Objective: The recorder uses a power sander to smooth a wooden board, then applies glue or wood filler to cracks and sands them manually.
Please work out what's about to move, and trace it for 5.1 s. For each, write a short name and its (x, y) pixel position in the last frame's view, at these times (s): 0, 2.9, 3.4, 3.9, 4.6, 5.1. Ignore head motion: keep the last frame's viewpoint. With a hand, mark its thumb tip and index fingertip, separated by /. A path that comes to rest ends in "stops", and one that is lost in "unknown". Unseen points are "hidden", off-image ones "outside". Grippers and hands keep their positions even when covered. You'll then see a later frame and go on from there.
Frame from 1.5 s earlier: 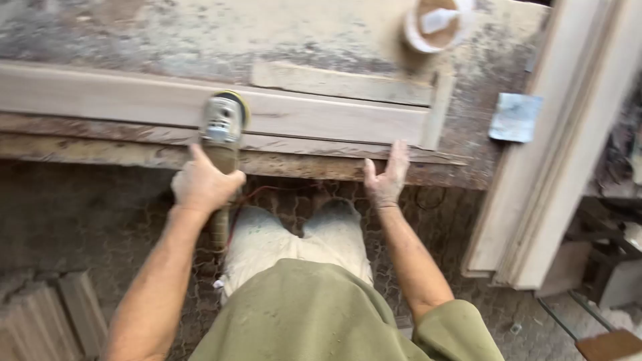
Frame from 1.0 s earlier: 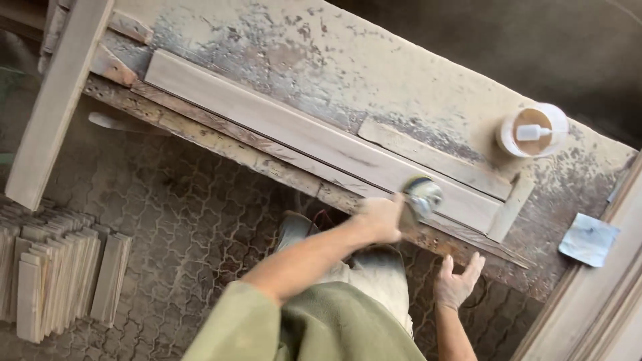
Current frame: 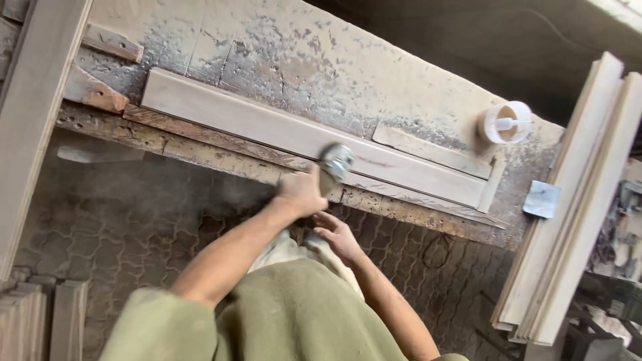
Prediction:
angle grinder sander with yellow disc: (326, 180) (522, 235) stops
long pale wooden board: (313, 141) (217, 138) (118, 24) hidden hidden hidden
long pale wooden board: (557, 196) (557, 196) (557, 196) (557, 196) (547, 180) (577, 223)
left hand: (326, 198)/(310, 173) (204, 214)/(197, 189) (159, 89)/(137, 63) unknown
right hand: (314, 230)/(318, 211) (389, 219)/(403, 214) (371, 256)/(368, 247) (403, 279)/(404, 275) (498, 262)/(533, 258) (542, 307)/(569, 296)

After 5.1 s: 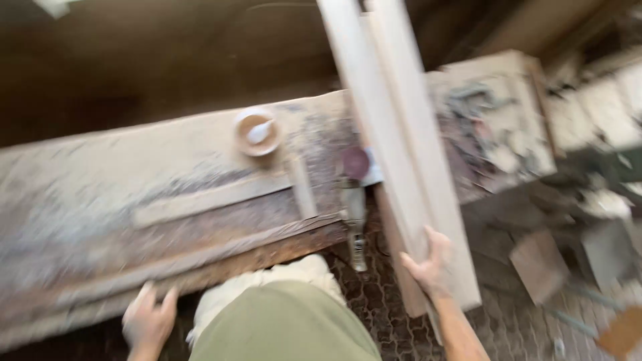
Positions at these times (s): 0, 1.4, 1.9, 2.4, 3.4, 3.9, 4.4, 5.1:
angle grinder sander with yellow disc: (353, 206) (353, 206) (353, 206) (353, 206) (353, 206) (338, 199) (315, 224) (138, 345)
long pale wooden board: (386, 150) (71, 265) (71, 259) (123, 259) (140, 254) (14, 290) (14, 290) (37, 292)
left hand: (170, 289)/(154, 292) (14, 324)/(9, 311) unknown
right hand: (403, 253)/(425, 223) (210, 241)/(191, 215) (228, 235)/(208, 215) (239, 236)/(226, 214) (245, 243)/(247, 225) (319, 203)/(346, 193) (298, 228)/(316, 214) outside/(152, 336)

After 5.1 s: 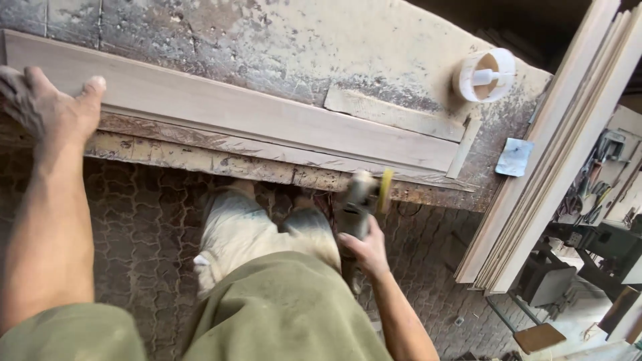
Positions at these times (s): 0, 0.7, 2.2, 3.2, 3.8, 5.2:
angle grinder sander with yellow disc: (354, 221) (193, 230) (270, 173) (313, 162) (227, 160) (366, 172)
long pale wooden board: (236, 110) (282, 120) stops
left hand: (96, 79)/(31, 67) (200, 243)/(207, 207) (273, 195)/(250, 169) (317, 180)/(286, 155) (247, 176)/(200, 156) (360, 185)/(318, 166)
right hand: (342, 240)/(351, 215) (252, 276)/(249, 240) (368, 152)/(396, 127) (358, 150)/(389, 131) (370, 153)/(398, 131) (451, 169)/(467, 153)

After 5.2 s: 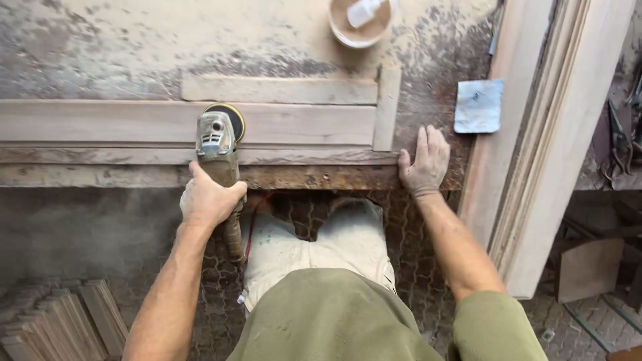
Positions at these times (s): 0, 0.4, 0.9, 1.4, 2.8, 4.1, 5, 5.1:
angle grinder sander with yellow disc: (221, 168) (335, 170) (223, 173) (359, 172) (72, 167) (337, 161) (85, 192) (134, 188)
left hand: (242, 184)/(198, 169) (349, 189)/(316, 163) (251, 182)/(203, 174) (369, 190)/(337, 164) (88, 180)/(63, 168) (330, 180)/(318, 150) (101, 198)/(66, 188) (149, 197)/(113, 186)
right hand: (400, 151)/(420, 127) (411, 151)/(428, 127) (406, 150)/(423, 127) (421, 152)/(437, 129) (429, 208)/(450, 209) (411, 175)/(428, 170) (406, 164)/(428, 154) (398, 172)/(413, 163)

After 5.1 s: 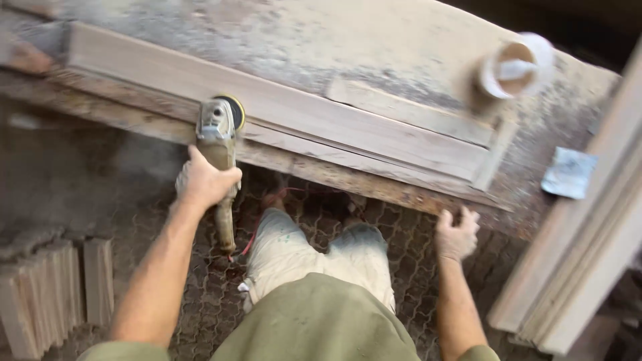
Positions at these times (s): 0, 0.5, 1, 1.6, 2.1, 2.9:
angle grinder sander with yellow disc: (219, 158) (437, 212) (182, 173) (285, 274) (253, 270) (177, 267)
long pale wooden board: (281, 108) (281, 108) (281, 108) (281, 108) (281, 108) (255, 86)
left hand: (235, 172)/(194, 150) (430, 228)/(418, 191) (202, 171)/(150, 164) (283, 275)/(291, 255) (237, 272)/(246, 250) (172, 274)/(165, 256)
right hand: (446, 213)/(461, 208) (438, 242)/(451, 233) (434, 269)/(435, 258) (322, 336)/(331, 306) (349, 207)/(353, 181) (309, 90)/(337, 90)

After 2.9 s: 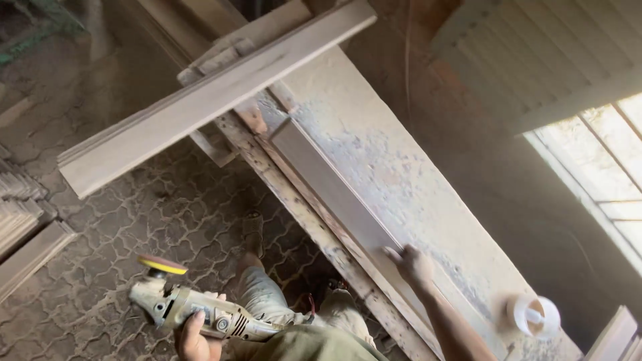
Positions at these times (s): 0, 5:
angle grinder sander with yellow disc: (206, 314) (382, 337)
long pale wooden board: (612, 339) outside
left hand: (200, 318)/(200, 295) outside/(378, 350)
right hand: (387, 251)/(402, 263) outside

